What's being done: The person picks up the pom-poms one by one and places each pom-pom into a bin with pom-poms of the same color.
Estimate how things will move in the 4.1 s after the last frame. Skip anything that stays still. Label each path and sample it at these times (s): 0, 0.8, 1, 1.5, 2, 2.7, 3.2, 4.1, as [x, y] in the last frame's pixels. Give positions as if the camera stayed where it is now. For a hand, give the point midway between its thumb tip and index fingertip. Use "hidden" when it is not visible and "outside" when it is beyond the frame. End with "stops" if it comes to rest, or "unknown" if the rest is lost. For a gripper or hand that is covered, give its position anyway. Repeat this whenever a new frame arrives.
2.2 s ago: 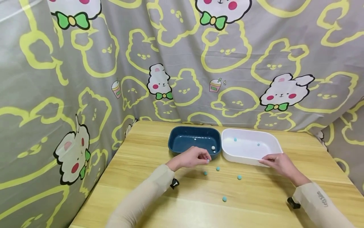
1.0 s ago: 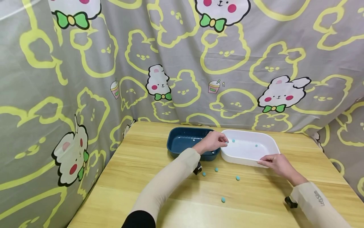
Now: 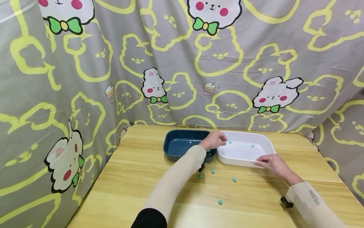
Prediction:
small light blue pom-pom: [226, 142] [243, 148] stops
light blue pom-pom: [201, 176] [201, 176] [201, 176] [201, 176] [201, 176] [201, 177] [209, 178] [216, 174]
left hand: [227, 143] [229, 142] [226, 143] [214, 167] [204, 181] [203, 181] [211, 181] [218, 177]

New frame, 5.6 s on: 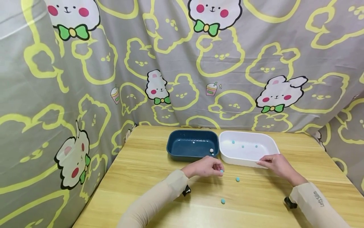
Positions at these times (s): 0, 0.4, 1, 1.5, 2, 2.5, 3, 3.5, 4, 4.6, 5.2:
light blue pom-pom: [221, 171] [224, 171] [229, 167] [229, 163] [229, 160] [229, 158] [231, 157] [233, 154] [233, 150] [232, 151] [231, 153]
left hand: [224, 176] [226, 175] [232, 171] [232, 167] [232, 163] [231, 161] [233, 160] [235, 156] [235, 152] [232, 154] [224, 176]

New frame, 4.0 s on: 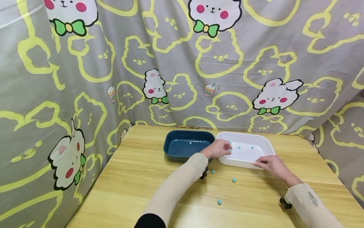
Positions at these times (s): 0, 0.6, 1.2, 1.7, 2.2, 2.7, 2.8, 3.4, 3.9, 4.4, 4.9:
light blue pom-pom: [220, 202] [220, 202] [220, 202] [220, 202] [220, 200] [222, 205] [222, 205] [224, 186] [227, 171] [230, 163] [231, 158]
left hand: [232, 153] [229, 155] [221, 177] [222, 199] [222, 205] [224, 210] [224, 209] [226, 190] [229, 175] [233, 166] [234, 161]

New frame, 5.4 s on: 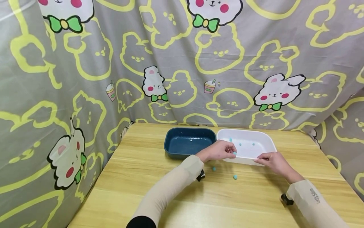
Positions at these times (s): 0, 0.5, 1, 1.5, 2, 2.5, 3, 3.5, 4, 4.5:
left hand: [237, 157] [239, 157] [238, 154] [236, 151] [236, 150] [235, 145] [230, 158] [216, 170] [215, 173] [216, 173]

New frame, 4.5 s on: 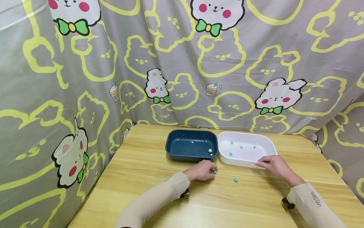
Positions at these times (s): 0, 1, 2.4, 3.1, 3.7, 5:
light blue pom-pom: [215, 172] [217, 177] [223, 179] [227, 176] [231, 163] [229, 148]
left hand: [217, 175] [219, 181] [225, 183] [229, 179] [233, 166] [230, 151]

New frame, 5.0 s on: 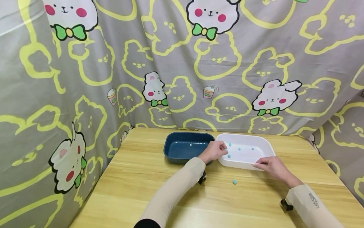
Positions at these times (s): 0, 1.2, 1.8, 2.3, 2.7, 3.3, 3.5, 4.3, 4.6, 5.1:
left hand: [228, 152] [228, 150] [227, 149] [228, 148] [227, 146] [232, 155] [236, 173] [238, 188] [238, 189] [234, 187]

